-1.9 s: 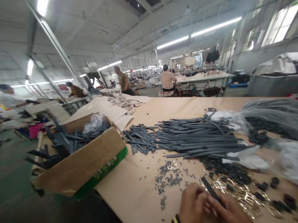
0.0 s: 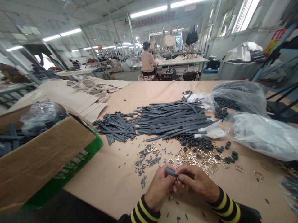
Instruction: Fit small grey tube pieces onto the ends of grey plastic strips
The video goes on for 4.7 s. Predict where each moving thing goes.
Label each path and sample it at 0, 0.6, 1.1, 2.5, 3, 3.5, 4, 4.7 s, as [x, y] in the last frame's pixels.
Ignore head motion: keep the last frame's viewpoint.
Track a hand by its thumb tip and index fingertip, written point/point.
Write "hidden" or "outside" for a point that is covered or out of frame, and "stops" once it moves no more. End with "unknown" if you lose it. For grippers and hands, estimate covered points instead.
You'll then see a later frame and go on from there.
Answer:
grey plastic strip: [172, 173] [171, 170] [171, 170] [178, 180] [193, 176] [199, 172] [197, 168] [195, 167]
gold metal buckle: [176, 178] [176, 173] [177, 173] [173, 178] [173, 175] [172, 174] [170, 174] [169, 173]
small grey tube loop: hidden hidden hidden hidden hidden [187, 167] [176, 176] [174, 174]
left hand: [179, 173]/[177, 175] [174, 169]/[174, 174] [175, 171]/[175, 173] [173, 174]/[170, 179] [176, 173]/[176, 180] [175, 171]/[174, 176] [173, 172]/[172, 178] [171, 171]/[171, 178]
right hand: [179, 177]/[176, 177] [178, 175]/[178, 177] [177, 174]/[181, 174] [179, 186]/[179, 189] [194, 158]/[194, 160] [189, 168]/[191, 168] [179, 174]/[181, 178] [176, 173]/[178, 173]

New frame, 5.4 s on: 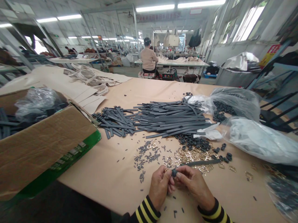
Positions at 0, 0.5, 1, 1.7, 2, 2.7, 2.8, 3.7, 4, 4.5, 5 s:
grey plastic strip: [197, 164] [198, 165] [189, 176] [176, 178] [176, 178] [124, 117] [124, 117] hidden hidden hidden hidden
grey plastic strip: hidden hidden hidden hidden hidden hidden hidden [169, 154] [180, 170] [180, 168] [176, 170]
small grey tube loop: [175, 173] [173, 174] [174, 175] [178, 178] hidden hidden hidden hidden hidden hidden hidden
left hand: [172, 170]/[172, 178] [176, 174]/[176, 177] [172, 170]/[171, 175] [176, 175]/[174, 179] [178, 179]/[176, 184] [121, 125]/[119, 124] [134, 132]/[133, 131] [161, 148]/[163, 146] [169, 160]/[169, 159] [167, 158]/[169, 163] [171, 161]/[172, 169]
right hand: [176, 174]/[175, 174] [172, 176]/[174, 177] [187, 178]/[189, 178] [178, 179]/[180, 191] [177, 181]/[179, 195] [207, 158]/[206, 163] [204, 153]/[203, 156] [189, 155]/[183, 157] [190, 174]/[193, 182] [188, 169]/[187, 178] [179, 171]/[177, 174]

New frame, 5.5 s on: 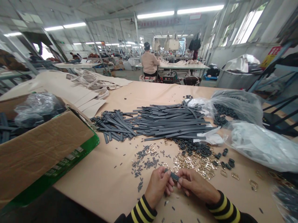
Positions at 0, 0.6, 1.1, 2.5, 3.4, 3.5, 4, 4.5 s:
grey plastic strip: [175, 177] [175, 179] [176, 175] [193, 164] [192, 166] [191, 166] [187, 167] [188, 170]
small grey tube loop: hidden hidden hidden [189, 165] [187, 169] [187, 171] [182, 173] [181, 171]
left hand: [172, 170]/[171, 175] [170, 174]/[172, 176] [175, 178]/[178, 178] [190, 164]/[187, 167] [188, 169]/[187, 169] [189, 172]/[188, 170] [188, 173]/[186, 171] [184, 170]/[183, 169]
right hand: [178, 180]/[177, 183] [176, 180]/[175, 182] [176, 179]/[176, 181] [188, 167]/[187, 167] [189, 172]/[188, 173] [188, 173]/[186, 174] [186, 171]/[185, 174] [183, 175]/[183, 173]

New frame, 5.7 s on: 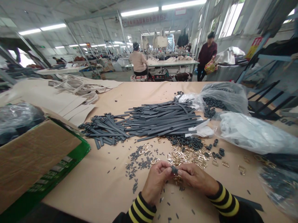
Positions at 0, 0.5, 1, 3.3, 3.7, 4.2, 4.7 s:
grey plastic strip: [176, 171] [174, 169] [182, 162] [182, 165] [178, 161] [176, 169] [174, 172]
small grey tube loop: [174, 170] [173, 168] [181, 161] hidden hidden hidden hidden
gold metal buckle: hidden hidden hidden hidden [170, 159] [168, 163] [178, 174]
left hand: [173, 168]/[171, 168] [169, 164]/[171, 173] [172, 156]/[174, 160] [177, 166]/[179, 169] [173, 161]/[174, 168] [168, 158]/[167, 162] [177, 168]/[177, 176]
right hand: [177, 171]/[183, 181] [175, 171]/[177, 177] [184, 161]/[186, 170] [177, 169]/[176, 173] [181, 162]/[179, 166] [180, 170]/[178, 174] [180, 174]/[179, 175]

